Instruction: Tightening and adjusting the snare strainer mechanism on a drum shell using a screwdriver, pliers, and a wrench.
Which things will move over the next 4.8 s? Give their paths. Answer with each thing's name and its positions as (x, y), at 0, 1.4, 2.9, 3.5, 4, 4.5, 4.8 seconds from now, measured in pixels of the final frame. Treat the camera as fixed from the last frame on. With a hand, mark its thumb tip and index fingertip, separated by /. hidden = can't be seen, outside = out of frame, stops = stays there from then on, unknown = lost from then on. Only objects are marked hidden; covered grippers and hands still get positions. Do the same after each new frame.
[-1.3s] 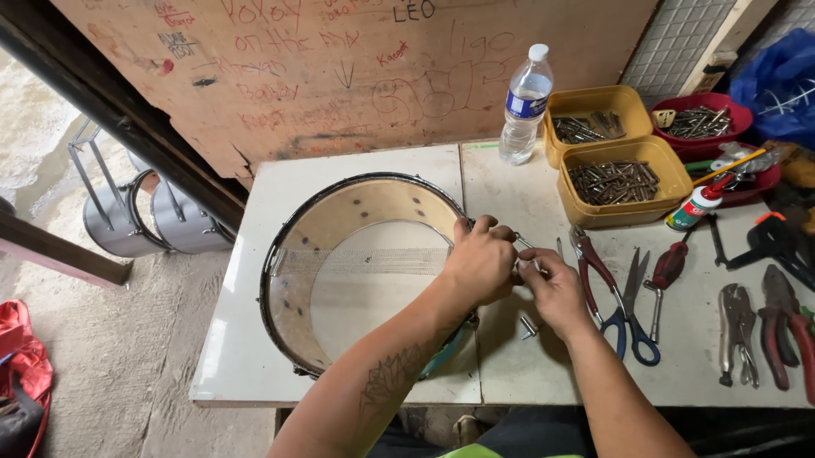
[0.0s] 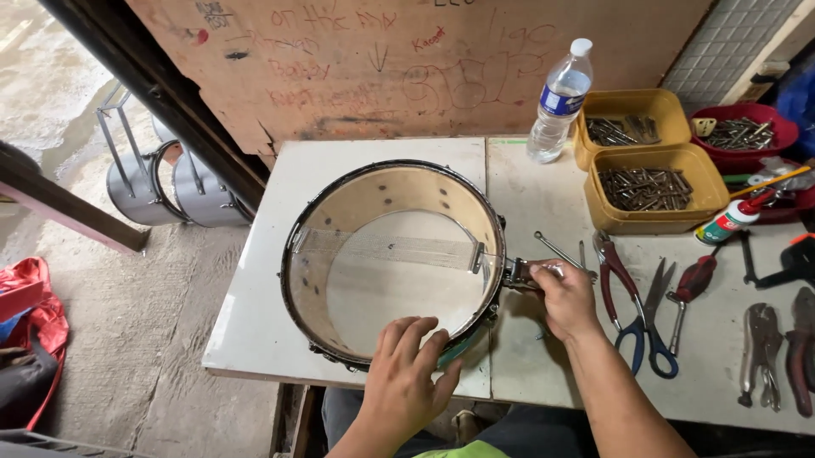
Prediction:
blue snare drum: (392, 263) (391, 257) (388, 226) stops
left hand: (461, 358)/(445, 335) (500, 302)/(486, 273) (438, 319)/(421, 359) (442, 325)/(432, 341) (438, 330)/(446, 350) (445, 335)/(449, 346) (446, 333)/(439, 358)
right hand: (535, 269)/(532, 268) (530, 267)/(530, 270) (444, 338)/(437, 332) (446, 316)/(440, 284) (440, 320)/(430, 282) stops

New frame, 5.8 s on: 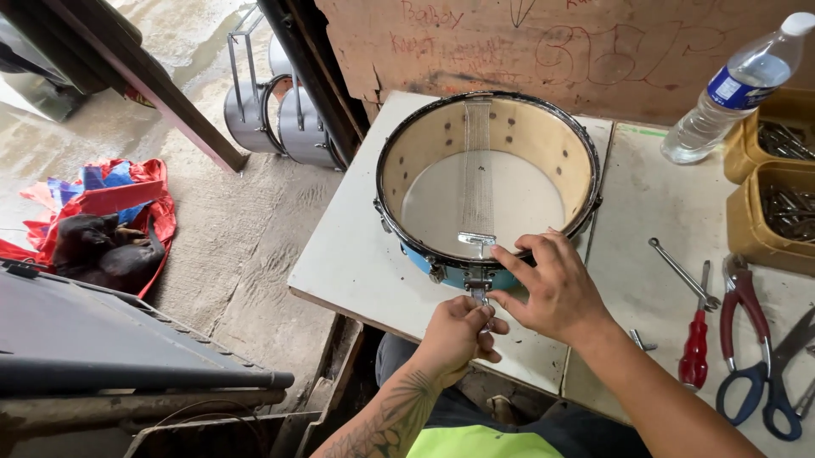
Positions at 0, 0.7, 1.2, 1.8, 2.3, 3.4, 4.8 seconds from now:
left hand: (488, 306)/(489, 315) (494, 317)/(475, 335) (479, 312)/(482, 306) (484, 318)/(490, 307) (482, 329)/(491, 313) (485, 332)/(503, 303) (558, 343)/(567, 343)
right hand: (491, 292)/(495, 249) (490, 292)/(499, 252) (494, 293)/(506, 253) (486, 296)/(506, 254) (488, 293)/(511, 255) (494, 291)/(514, 254) (553, 302)/(542, 304)

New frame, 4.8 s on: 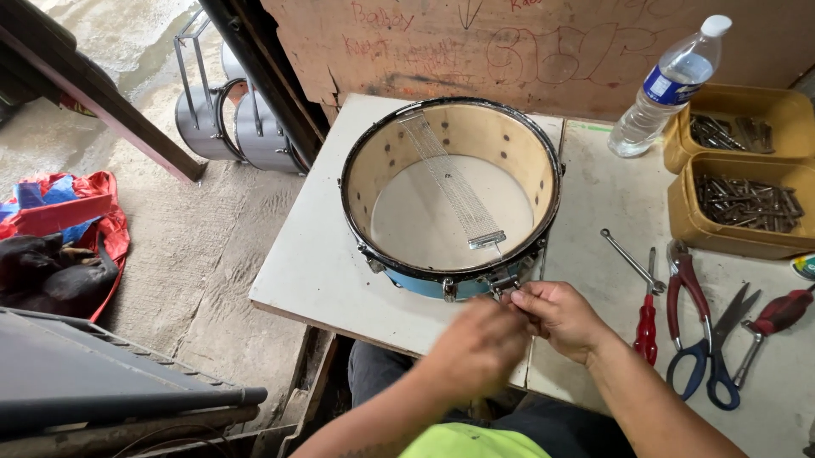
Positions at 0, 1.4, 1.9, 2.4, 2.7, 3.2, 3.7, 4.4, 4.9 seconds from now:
left hand: (516, 338)/(525, 338) (506, 294)/(466, 289) (507, 292)/(467, 289) (509, 288)/(470, 282) (510, 282)/(469, 279) (514, 279)/(474, 276) (516, 279)/(477, 276) (527, 278)/(488, 275) (527, 288)/(500, 270)
right hand: (513, 297)/(504, 300) (515, 303)/(520, 327) (520, 303)/(524, 329) (520, 293)/(525, 317) (521, 291)/(524, 319) (527, 282)/(537, 315) (530, 283)/(527, 310) (534, 291)/(551, 313) (535, 287)/(556, 312)

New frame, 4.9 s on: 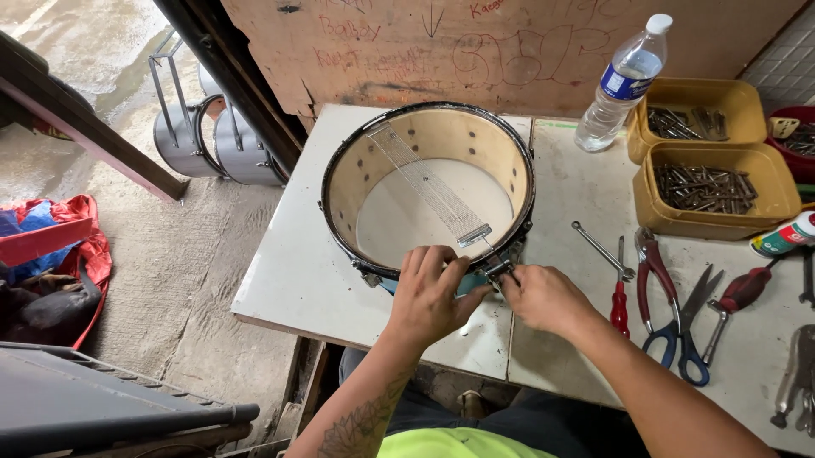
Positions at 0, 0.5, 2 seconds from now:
small metal drum key: hidden (511, 321) (360, 250)
left hand: (492, 283)/(465, 266) (541, 373)/(536, 362) (351, 237)/(359, 246)
right hand: (504, 282)/(525, 305) (500, 279)/(518, 300) (466, 268)/(473, 296)

